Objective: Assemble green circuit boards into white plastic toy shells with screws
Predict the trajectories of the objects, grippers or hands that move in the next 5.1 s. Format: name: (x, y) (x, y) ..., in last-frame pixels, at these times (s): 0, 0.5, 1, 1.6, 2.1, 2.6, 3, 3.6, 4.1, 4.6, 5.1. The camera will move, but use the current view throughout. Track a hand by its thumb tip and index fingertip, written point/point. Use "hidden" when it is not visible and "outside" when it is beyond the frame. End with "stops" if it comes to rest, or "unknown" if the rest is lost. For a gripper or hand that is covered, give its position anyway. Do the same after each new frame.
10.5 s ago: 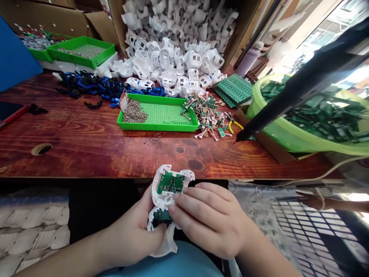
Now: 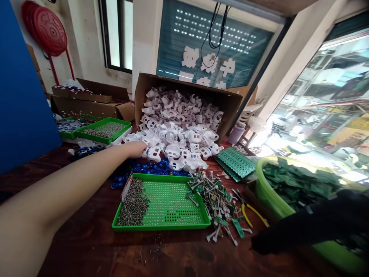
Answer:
white plastic toy shell: hidden (147, 150) outside outside outside outside outside outside outside outside outside
left hand: (146, 155)/(148, 151) (149, 152)/(147, 148) outside outside outside outside outside outside outside outside outside

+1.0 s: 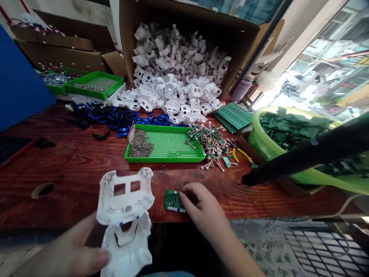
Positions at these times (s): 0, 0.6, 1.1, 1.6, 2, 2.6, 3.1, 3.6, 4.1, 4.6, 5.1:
white plastic toy shell: (126, 221) (144, 238) (151, 246) (148, 250) (151, 251) (144, 247) (106, 219) (102, 217) (102, 219) (118, 223) (138, 224)
green rectangular circuit board: (175, 201) (190, 193) (152, 218) (151, 222) (153, 223) (147, 216) (107, 193) (100, 195) (98, 196) (107, 201) (130, 200)
small blue plastic insert: hidden hidden hidden hidden hidden hidden hidden hidden hidden (121, 231) (140, 230)
left hand: (108, 259)/(135, 203) (142, 235)/(156, 222) (152, 249)/(158, 215) (152, 227)/(161, 214) (156, 228)/(155, 209) (149, 228)/(154, 209) (106, 217)/(112, 203) (95, 212)/(105, 200) (90, 219)/(105, 200) (117, 250)/(121, 200) (148, 238)/(135, 193)
right hand: (182, 194)/(182, 194) (198, 209)/(192, 206) (162, 233)/(157, 231) (166, 242)/(156, 236) (164, 227)/(164, 216) (160, 219)/(160, 206) (174, 166)/(174, 167) (110, 133)/(113, 128) (109, 135)/(111, 131) (133, 230)/(128, 235) (148, 236)/(144, 238)

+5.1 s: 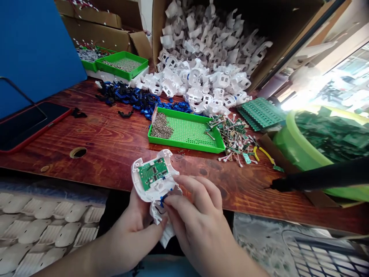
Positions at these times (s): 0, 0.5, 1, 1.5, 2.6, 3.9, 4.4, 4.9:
white plastic toy shell: (158, 195) (161, 197) (182, 182) (190, 176) stops
green rectangular circuit board: (153, 173) (159, 174) (183, 163) (189, 161) (186, 161) stops
small blue plastic insert: (164, 199) (166, 201) (179, 186) (188, 181) hidden (188, 180) stops
narrow circuit board with ribbon cable: hidden hidden hidden hidden (201, 187) (185, 231) (185, 207) (212, 183)
left hand: (170, 208)/(157, 168) (172, 206)/(163, 169) (185, 182)/(178, 159) (188, 179)/(180, 148) (194, 192)/(198, 182) (158, 219)/(177, 221) (168, 205)/(182, 195) (129, 115)/(126, 111)
right hand: (172, 205)/(167, 206) (172, 202)/(167, 200) (235, 172)/(234, 164) (205, 130)/(208, 126) (215, 207)/(218, 190) (202, 235)/(198, 236) unknown

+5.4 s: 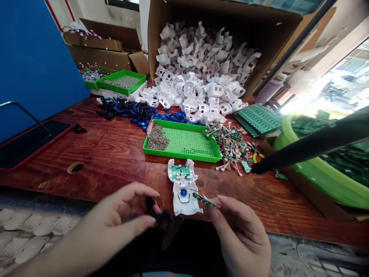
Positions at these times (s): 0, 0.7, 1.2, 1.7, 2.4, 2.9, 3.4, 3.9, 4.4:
narrow circuit board with ribbon cable: (206, 201) (185, 230) (186, 237) (185, 242) (179, 233) (179, 226) (176, 225) stops
curved black plastic piece: (158, 214) (178, 238) (180, 244) (180, 246) (175, 238) (174, 233) (173, 234) (171, 233) (169, 235)
left hand: (152, 217)/(159, 197) (179, 243)/(184, 232) (180, 249)/(187, 236) (183, 249)/(189, 237) (179, 231)/(180, 227) (176, 225)/(177, 221) (173, 226)/(175, 223) (170, 224)/(173, 221) (168, 225)/(171, 221)
right hand: (213, 213)/(217, 202) (196, 240)/(193, 230) (198, 248)/(195, 239) (199, 254)/(194, 245) (198, 247)/(181, 239) (186, 254)/(185, 227) (180, 251)/(186, 228) (182, 248)/(180, 224) (183, 243)/(177, 227)

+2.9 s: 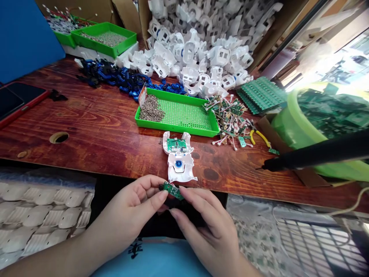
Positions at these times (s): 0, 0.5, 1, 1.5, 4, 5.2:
narrow circuit board with ribbon cable: (173, 191) (170, 190) (169, 189) (168, 191) (178, 246) (163, 251)
curved black plastic piece: (168, 196) (166, 199) (164, 200) (160, 201) (175, 231) (167, 233)
right hand: (180, 213)/(180, 190) (174, 211)/(180, 190) (176, 208)/(174, 187) (177, 204)/(172, 190) (197, 255)/(188, 250) outside/(173, 222)

